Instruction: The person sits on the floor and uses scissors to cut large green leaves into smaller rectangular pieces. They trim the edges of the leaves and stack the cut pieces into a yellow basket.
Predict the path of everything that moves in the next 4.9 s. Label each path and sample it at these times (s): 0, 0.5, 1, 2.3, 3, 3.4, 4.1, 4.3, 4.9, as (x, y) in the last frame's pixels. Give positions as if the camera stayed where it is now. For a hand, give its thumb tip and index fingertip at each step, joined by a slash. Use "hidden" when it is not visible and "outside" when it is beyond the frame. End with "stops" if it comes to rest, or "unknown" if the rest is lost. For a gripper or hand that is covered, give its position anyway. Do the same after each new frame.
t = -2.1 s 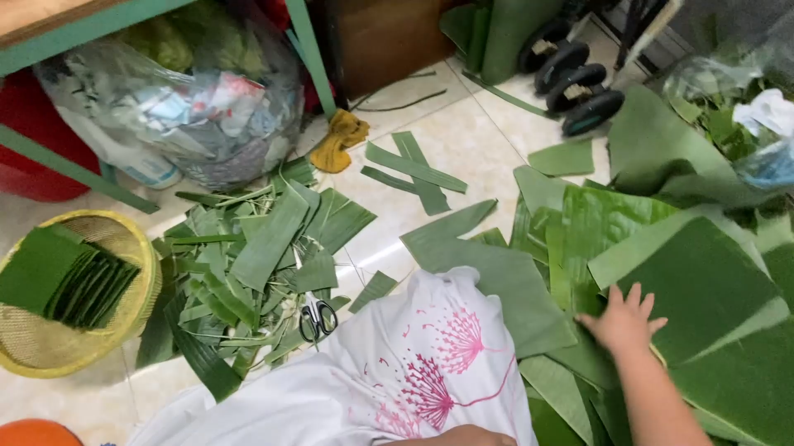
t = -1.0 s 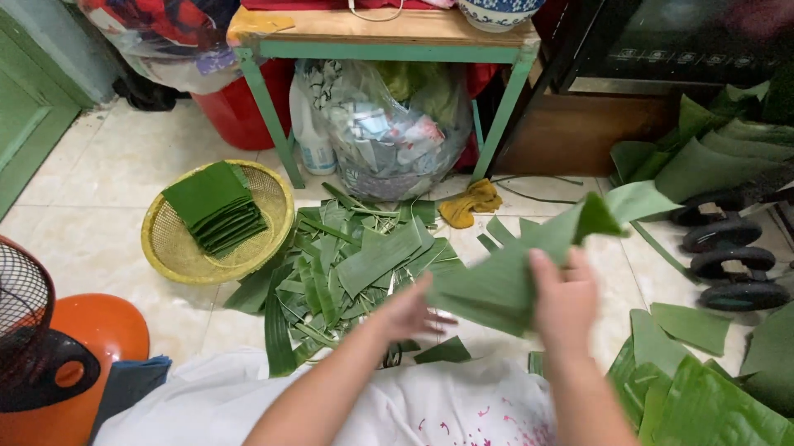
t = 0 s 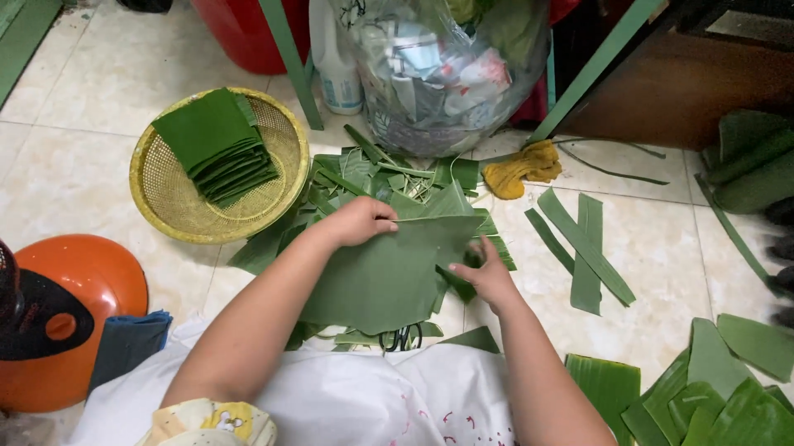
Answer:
black-handled scissors: (401, 336) (401, 336) (401, 336) (401, 336) (401, 336) (401, 336) (410, 330) (407, 311) (312, 302)
pale green banana leaf piece: (378, 273) (320, 267) (390, 281) (418, 279) (412, 259) (423, 244) (463, 259) (458, 267) (457, 267)
narrow pale banana leaf strip: hidden (511, 265) (539, 242) stops
left hand: (395, 229)/(398, 228) (341, 205)/(340, 208) (396, 243)/(389, 241) (448, 216)/(434, 209) (388, 222)/(389, 223) (375, 198)/(366, 198) (394, 317)/(398, 307) (383, 347)/(407, 299) (305, 330)/(317, 294)
right hand: (446, 269)/(483, 239) (533, 271)/(533, 280) (424, 265)/(436, 264) (452, 237)/(428, 233) (437, 244)/(438, 242) (429, 256)/(426, 250) (483, 249)/(470, 243) (482, 248)/(470, 249) (483, 252)/(465, 255)

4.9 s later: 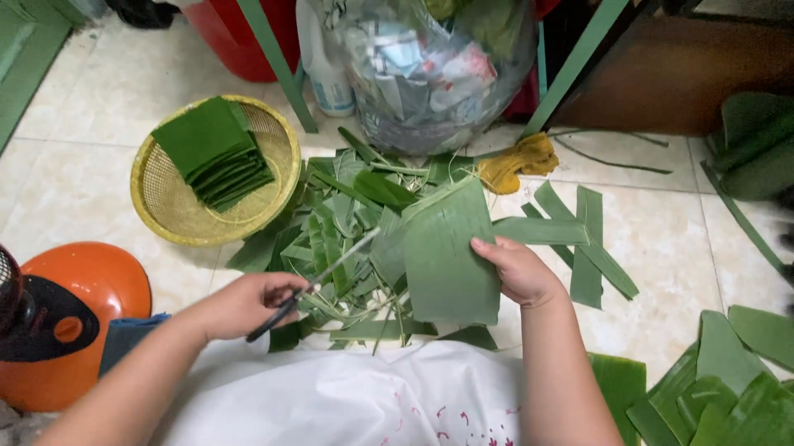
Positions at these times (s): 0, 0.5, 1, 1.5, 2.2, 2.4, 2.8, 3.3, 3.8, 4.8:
black-handled scissors: (301, 294) (341, 272) (349, 273) (367, 252) (439, 289) (396, 313) (376, 311) (365, 293) (370, 284) (357, 275)
pale green banana leaf piece: (449, 258) (430, 269) (422, 281) (417, 285) (396, 258) (412, 255) (437, 218) (431, 234) (426, 242) (377, 259)
left hand: (296, 322)/(310, 288) (317, 292)/(340, 263) (328, 302)/(348, 274) (375, 288)/(373, 238) (415, 315)/(432, 284) (388, 349)/(398, 328) (373, 338)/(391, 301) (365, 322)/(370, 281) (372, 319)/(373, 284) (340, 246)/(341, 234)
right hand: (475, 242)/(457, 245) (451, 252)/(434, 257) (437, 256)/(426, 265) (421, 256)/(414, 268) (432, 261)/(427, 267) (447, 251)/(444, 251) (484, 228)/(463, 217) (474, 243)/(471, 218) (467, 255)/(463, 228) (411, 271)/(428, 249)

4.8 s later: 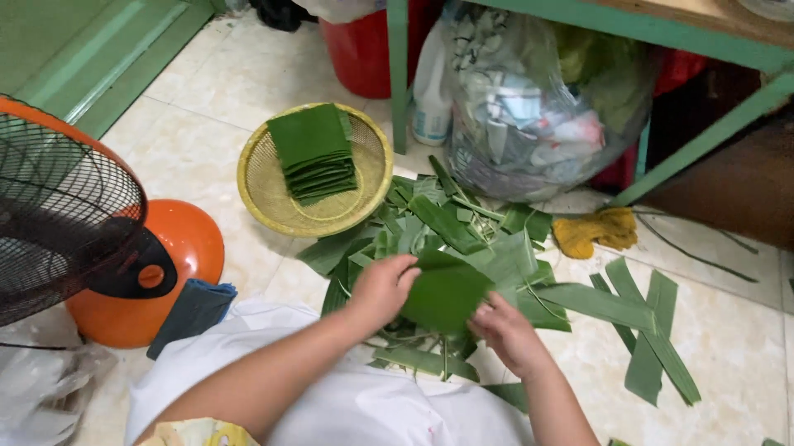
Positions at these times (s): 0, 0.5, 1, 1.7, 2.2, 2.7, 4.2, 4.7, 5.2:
pale green banana leaf piece: (444, 292) (319, 128) (315, 135) stops
large dark green banana leaf: hidden hidden hidden hidden outside outside (407, 287) (482, 321) (498, 300)
left hand: (419, 273)/(420, 261) (286, 126)/(277, 124) (281, 135)/(264, 135) (399, 342)/(403, 329) (423, 342)/(423, 326) outside (367, 189)/(368, 182) (550, 230)/(535, 212) (488, 214)/(483, 217)
right hand: (476, 314)/(491, 295) (448, 346)/(494, 303) (450, 349)/(493, 307) (625, 408)/(639, 390) outside outside (526, 309)/(525, 305) (509, 291)/(512, 284) (523, 297)/(522, 286)

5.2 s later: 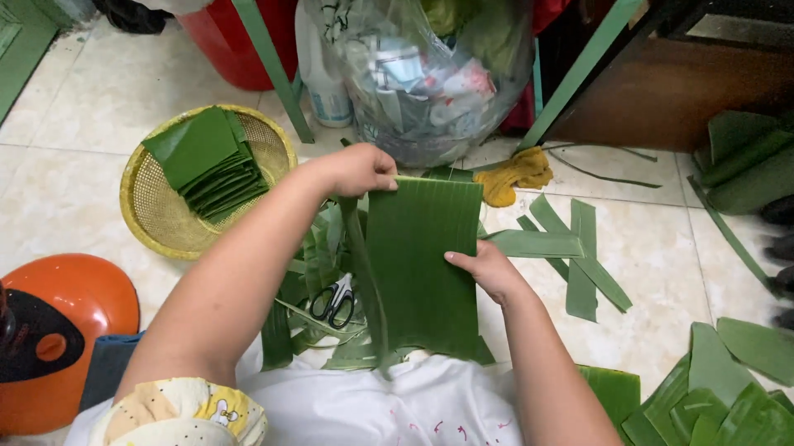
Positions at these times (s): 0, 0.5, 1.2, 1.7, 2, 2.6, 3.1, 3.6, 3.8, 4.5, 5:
large dark green banana leaf: (422, 266) (422, 268) (431, 238) (424, 284) (406, 282) (455, 281) (358, 262) (424, 271) (426, 283) (430, 275) (443, 321)
left hand: (391, 183)/(389, 187) (393, 190)/(392, 193) (375, 175)/(374, 167) (403, 175)/(395, 181) (438, 195)/(434, 197) (367, 211)/(358, 208) (356, 175)/(357, 170) (406, 207)/(400, 201) (423, 210)/(413, 204) (389, 190)/(382, 187) (310, 57)/(337, 53)
right hand: (443, 257)/(442, 246) (442, 248)/(442, 242) (444, 246)/(443, 243) (445, 279)/(437, 267) (424, 280)/(418, 269) (482, 271)/(480, 270) (510, 254)/(522, 228) (479, 219)/(450, 221) (432, 246)/(435, 235) (452, 243)/(447, 243) (453, 318)/(447, 310)

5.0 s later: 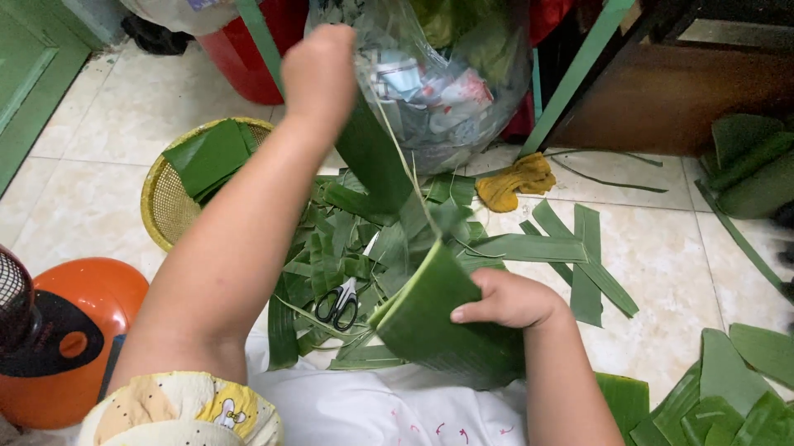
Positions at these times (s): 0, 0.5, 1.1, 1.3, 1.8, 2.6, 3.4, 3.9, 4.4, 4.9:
black-handled scissors: (345, 295) (345, 295) (345, 295) (345, 295) (345, 295) (340, 293) (290, 288) (299, 293) (304, 288) (310, 274)
large dark green banana leaf: (444, 320) (462, 253) (394, 242) (368, 280) (414, 298) (439, 317) (424, 346) (418, 355) (418, 344) (405, 312)
left hand: (318, 70)/(343, 65) (441, 244)/(442, 231) (372, 218)/(375, 208) (346, 250)/(346, 239) (393, 277)/(396, 269) (346, 326)/(342, 293) (295, 312)/(317, 285) (306, 323)/(322, 300) (310, 309)/(316, 314) (364, 302)/(361, 265)
right hand: (454, 316)/(449, 310) (500, 214)/(503, 211) (483, 252)/(471, 264) (613, 218)/(607, 222) (428, 267)/(420, 262) (442, 293)/(438, 285) (425, 322)/(416, 315) (423, 332)/(415, 325) (428, 333)/(451, 302) (424, 287)/(423, 277)

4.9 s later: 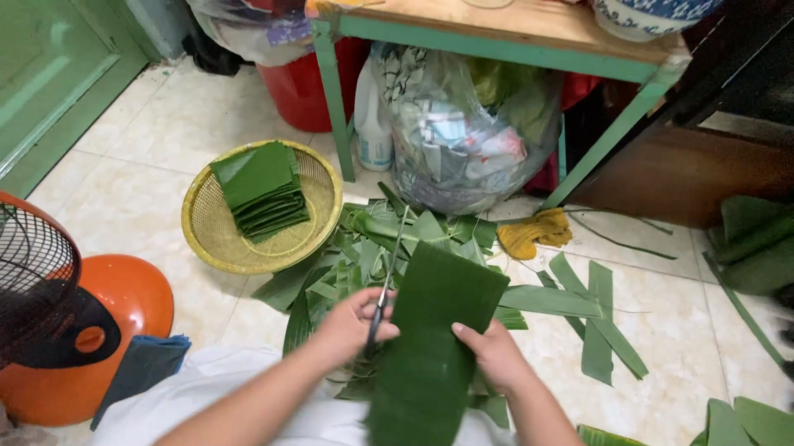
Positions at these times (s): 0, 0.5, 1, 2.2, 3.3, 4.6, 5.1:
black-handled scissors: (382, 301) (420, 317) (320, 270) (381, 312) (337, 264) (329, 253) (254, 223)
large dark green banana leaf: (432, 347) (424, 348) (463, 310) (488, 277) (471, 307) (427, 366) (450, 368)
left hand: (399, 333)/(397, 297) (385, 340)/(411, 309) (337, 287)/(332, 252) (391, 342)/(393, 314) (361, 287)/(345, 256) (343, 280)/(338, 252) (280, 246)/(260, 221)
right hand: (453, 325)/(450, 315) (459, 344)/(471, 357) (548, 307)/(551, 302) (563, 293)/(566, 288) (535, 305)/(538, 300) (487, 333)/(487, 337) (490, 339)/(488, 343)

